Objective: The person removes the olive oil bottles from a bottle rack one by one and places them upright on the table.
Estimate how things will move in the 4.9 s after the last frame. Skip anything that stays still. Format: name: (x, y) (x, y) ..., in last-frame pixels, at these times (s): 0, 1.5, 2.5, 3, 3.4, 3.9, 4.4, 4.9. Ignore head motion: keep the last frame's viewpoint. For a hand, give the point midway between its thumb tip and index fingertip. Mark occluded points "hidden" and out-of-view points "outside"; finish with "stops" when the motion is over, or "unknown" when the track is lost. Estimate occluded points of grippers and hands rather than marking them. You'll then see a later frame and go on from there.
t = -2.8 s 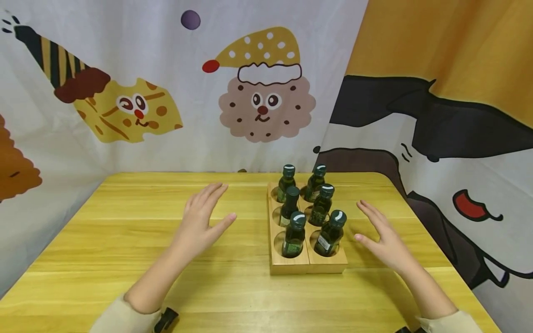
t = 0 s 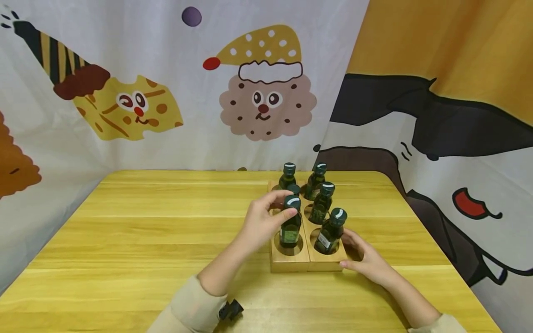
square olive oil bottle with green label: (291, 225) (256, 169) (253, 180) stops
round olive oil bottle with cream label: (292, 192) (292, 192) (292, 192) (292, 192) (292, 192) (292, 192) (292, 192) (291, 208)
left hand: (298, 204) (258, 143) (255, 158) (254, 165) (254, 166) (257, 151) (282, 173) (296, 187)

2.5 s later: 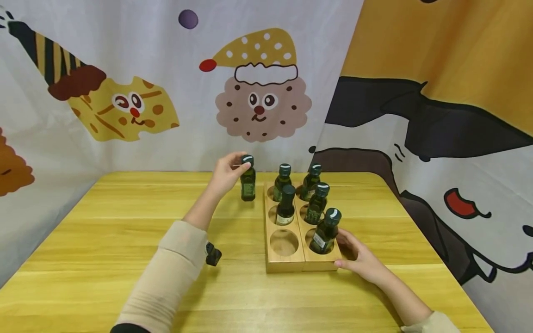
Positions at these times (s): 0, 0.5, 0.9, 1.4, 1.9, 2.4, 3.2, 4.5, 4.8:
round olive oil bottle with cream label: (286, 206) (286, 206) (286, 206) (286, 206) (286, 206) (285, 206) (286, 206) (261, 193) (245, 190)
left hand: (251, 159) (250, 166) (250, 167) (252, 152) (278, 174) (291, 187) (293, 189) (265, 172) (249, 167)

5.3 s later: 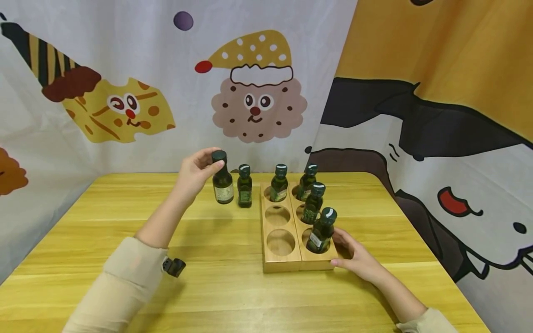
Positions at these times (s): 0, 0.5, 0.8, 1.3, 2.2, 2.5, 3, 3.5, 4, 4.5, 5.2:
round olive oil bottle with cream label: (222, 179) (216, 172) (219, 174) (220, 181) (222, 188) stops
left hand: (224, 155) (217, 149) (219, 150) (221, 161) (223, 170) (221, 167) (233, 149) (267, 156) (279, 162) (282, 165) (285, 167)

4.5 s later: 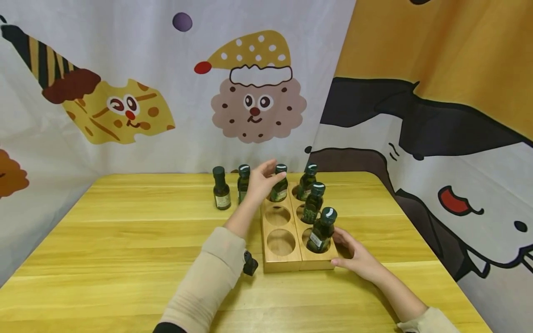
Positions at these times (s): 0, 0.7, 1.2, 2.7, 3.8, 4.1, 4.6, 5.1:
square olive oil bottle with yellowish label: (279, 186) (280, 185) (279, 182) (246, 185) (199, 177) (196, 175) (193, 179) (196, 185)
left hand: (282, 165) (285, 167) (284, 161) (249, 160) (198, 151) (194, 149) (191, 154) (194, 162)

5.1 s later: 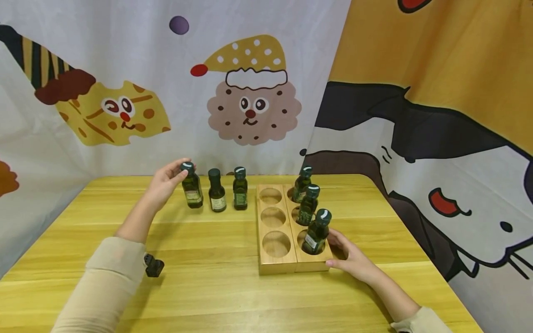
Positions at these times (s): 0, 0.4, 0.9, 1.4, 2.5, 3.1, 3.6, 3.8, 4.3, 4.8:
left hand: (190, 164) (191, 168) (190, 170) (190, 152) (300, 193) (326, 210) (331, 215) (331, 215) (331, 213) (331, 204)

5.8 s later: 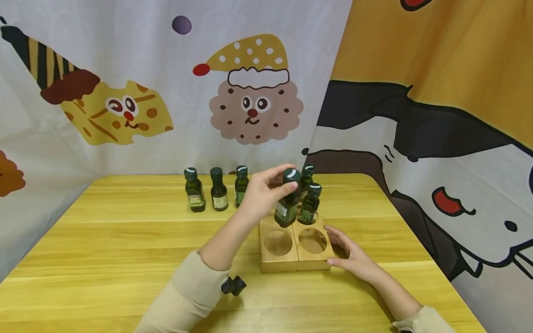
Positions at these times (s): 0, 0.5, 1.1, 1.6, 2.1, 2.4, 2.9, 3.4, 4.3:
square olive oil bottle with white barcode label: (287, 200) (262, 191) (242, 182) (239, 187) (241, 198) (242, 203) stops
left hand: (299, 175) (270, 165) (247, 155) (243, 162) (244, 176) (245, 181) (246, 185) (247, 181) (307, 187)

